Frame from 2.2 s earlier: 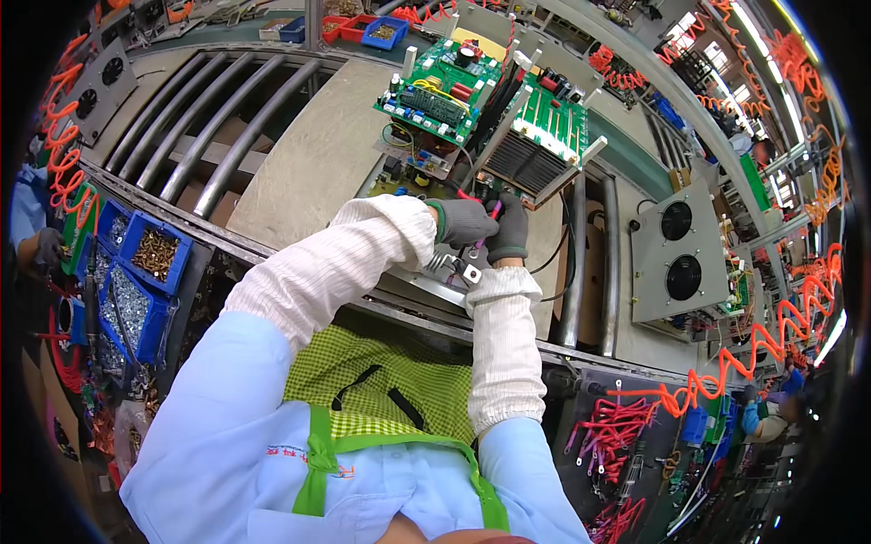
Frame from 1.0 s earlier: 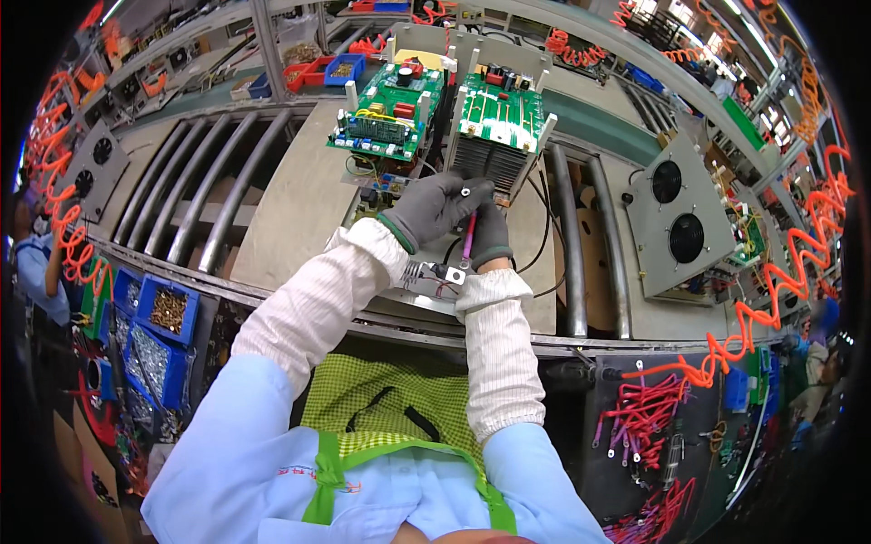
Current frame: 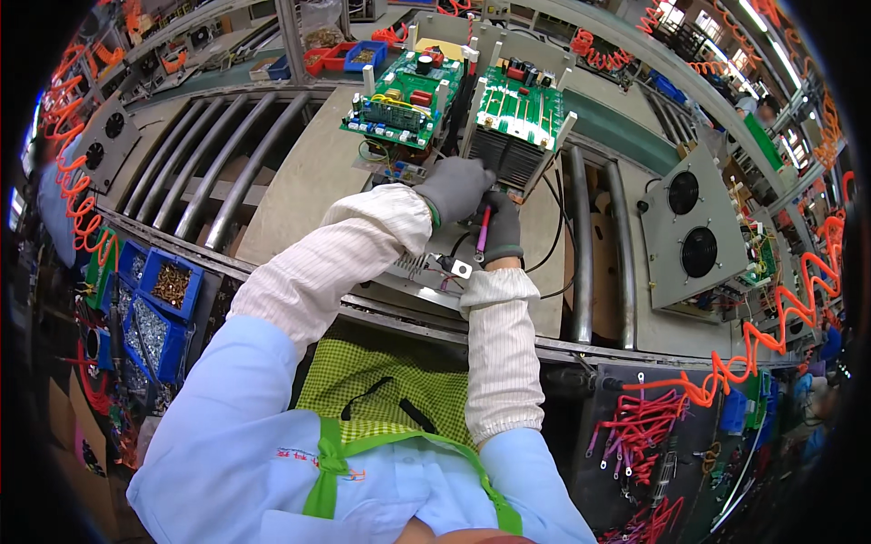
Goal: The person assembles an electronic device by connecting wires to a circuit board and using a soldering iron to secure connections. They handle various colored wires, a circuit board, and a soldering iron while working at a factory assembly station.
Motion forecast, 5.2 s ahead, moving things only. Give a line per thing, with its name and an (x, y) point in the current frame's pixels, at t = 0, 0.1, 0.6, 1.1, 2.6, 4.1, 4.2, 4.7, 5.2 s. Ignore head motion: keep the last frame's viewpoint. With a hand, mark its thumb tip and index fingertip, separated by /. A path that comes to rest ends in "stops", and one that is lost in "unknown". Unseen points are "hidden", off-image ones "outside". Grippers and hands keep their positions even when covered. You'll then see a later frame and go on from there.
left hand: (475, 194)/(475, 185) (487, 172)/(486, 163) (491, 184)/(481, 179) (485, 184)/(486, 177) stops
right hand: (491, 194)/(480, 198) (493, 194)/(481, 198) (496, 190)/(481, 190) (495, 191)/(488, 193) (495, 193)/(487, 198) (463, 209)/(472, 198) stops

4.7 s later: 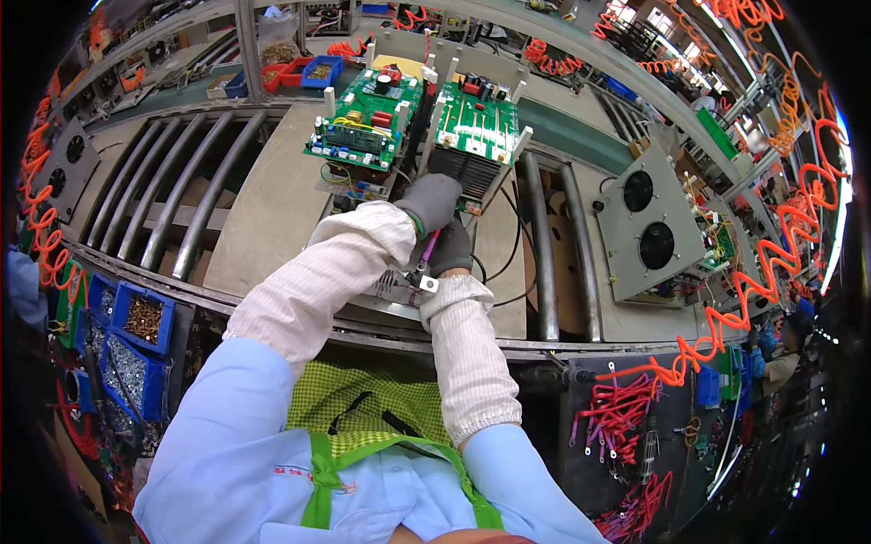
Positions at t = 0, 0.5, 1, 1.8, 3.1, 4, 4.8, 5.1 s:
short red wire with pink sleeve and ring lug: (430, 245) (444, 245) (444, 247) (452, 234) (450, 245) (458, 245) (432, 248) (441, 251)
left hand: (448, 207)/(449, 201) (449, 204)/(448, 198) (454, 204)/(448, 198) (414, 294)/(409, 284) (456, 214)/(460, 223) (462, 224)/(469, 227) (444, 215)/(447, 223) (450, 222)/(451, 232)
right hand: (422, 225)/(433, 211) (423, 226)/(430, 214) (426, 219)/(435, 213) (453, 207)/(450, 206) (466, 212)/(460, 218) (468, 209)/(468, 201) (490, 226)/(488, 214) (487, 211)/(492, 198)

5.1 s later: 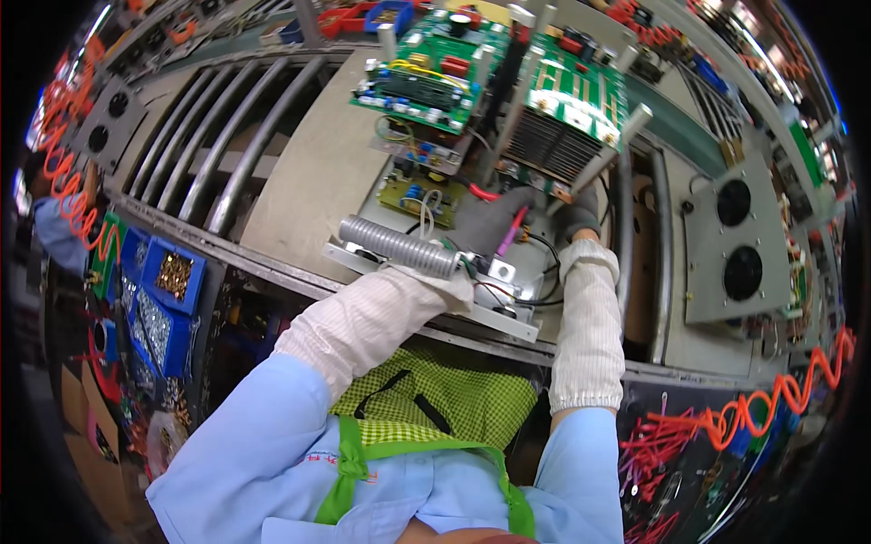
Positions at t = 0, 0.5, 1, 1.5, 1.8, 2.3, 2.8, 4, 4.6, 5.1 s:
short red wire with pink sleeve and ring lug: (512, 233) (520, 234) (529, 235) (535, 240) stops
black cable: (555, 258) (518, 260) (468, 251) (458, 252) (457, 253) (453, 260) (469, 262) (453, 258) (461, 258) (458, 266)
left hand: (526, 200)/(526, 210) (536, 202)/(537, 211) (536, 219)/(540, 202) (542, 213)/(549, 200) (546, 211)/(551, 204) (539, 214)/(547, 204) (542, 201)/(548, 208) (544, 192)/(551, 205) stops
right hand: (568, 187)/(575, 173) (577, 210)/(575, 204) (550, 180)/(549, 168) (550, 180)/(555, 169) (550, 180)/(555, 169) (549, 176)/(554, 169) (554, 174)/(563, 172) (554, 179)/(557, 170) (556, 176)/(560, 170) (556, 170)/(568, 170)

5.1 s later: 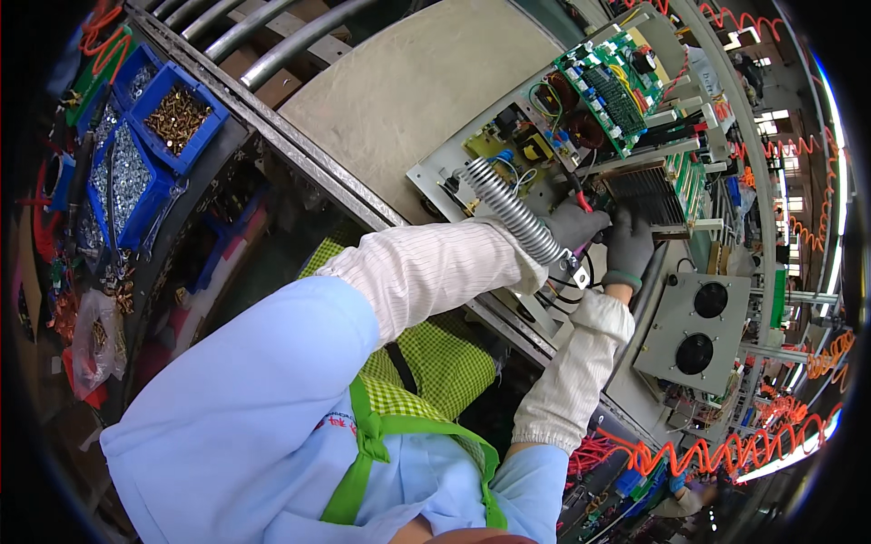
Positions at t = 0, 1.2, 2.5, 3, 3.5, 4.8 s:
short red wire with pink sleeve and ring lug: (581, 250) (582, 245) (581, 251) (581, 250) hidden (542, 281)
left hand: (607, 217)/(601, 229) (603, 221)/(600, 232) (596, 231)/(600, 228) (598, 221)/(597, 231) (543, 305)/(542, 292) (102, 224)/(106, 214)
right hand: (624, 209)/(629, 212) (617, 208)/(622, 206) (616, 210)/(623, 208) (616, 207)/(623, 211) (663, 266)/(656, 262) (201, 184)/(203, 170)

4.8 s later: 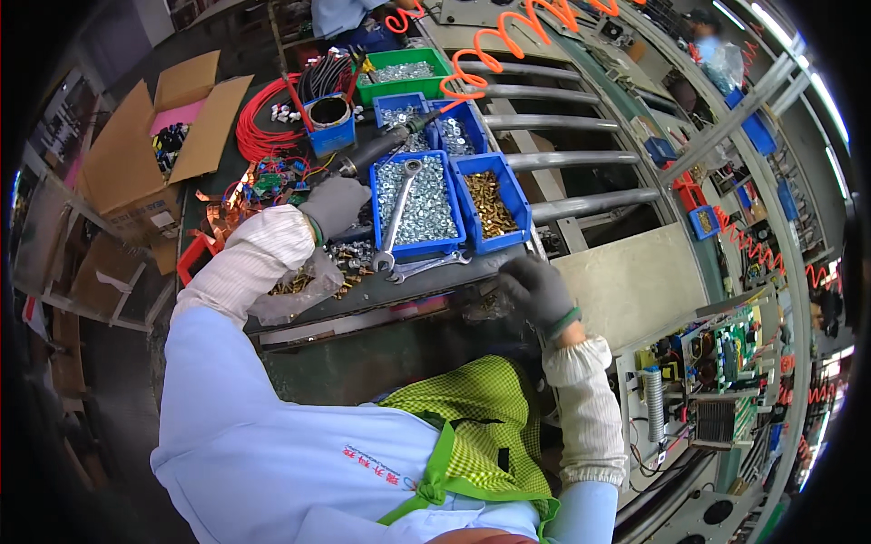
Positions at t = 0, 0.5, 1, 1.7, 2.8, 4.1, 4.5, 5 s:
left hand: (354, 206)/(360, 201) (345, 190)/(354, 173) (338, 185)/(347, 177) (374, 265)/(396, 260) (300, 272)/(299, 263) (530, 402)/(534, 395) (577, 460)/(578, 455) (569, 508)/(568, 507)
right hand: (505, 281)/(507, 271) (491, 214)/(491, 196) (435, 212)/(434, 205) (387, 293)/(379, 274) (470, 368)/(470, 354) (553, 372)/(526, 367) (581, 456)/(565, 449) outside

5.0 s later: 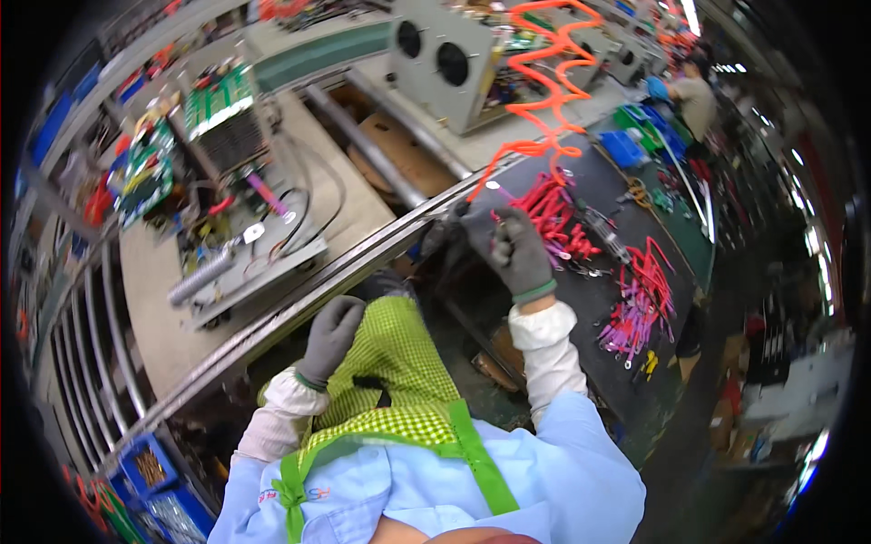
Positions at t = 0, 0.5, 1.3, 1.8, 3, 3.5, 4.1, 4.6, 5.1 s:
long red wire with pink sleeves: hidden hidden hidden (552, 251) (195, 245) (220, 249) (217, 245) (220, 242) (221, 237)
left hand: (360, 313)/(363, 309) (519, 251)/(495, 217) (557, 265)/(534, 236) (555, 263)/(541, 268) (160, 266)/(177, 270) (191, 252)/(207, 252) (188, 250)/(204, 255) (186, 247)/(204, 252) (192, 246)/(204, 246)
right hand: (510, 223)/(499, 214) (587, 231)/(608, 219) (594, 203)/(605, 207) (562, 227)/(583, 235) (230, 230)/(243, 206) (168, 240)/(159, 230) (168, 231)/(167, 225) (166, 237)/(160, 233) (174, 223)/(177, 213)

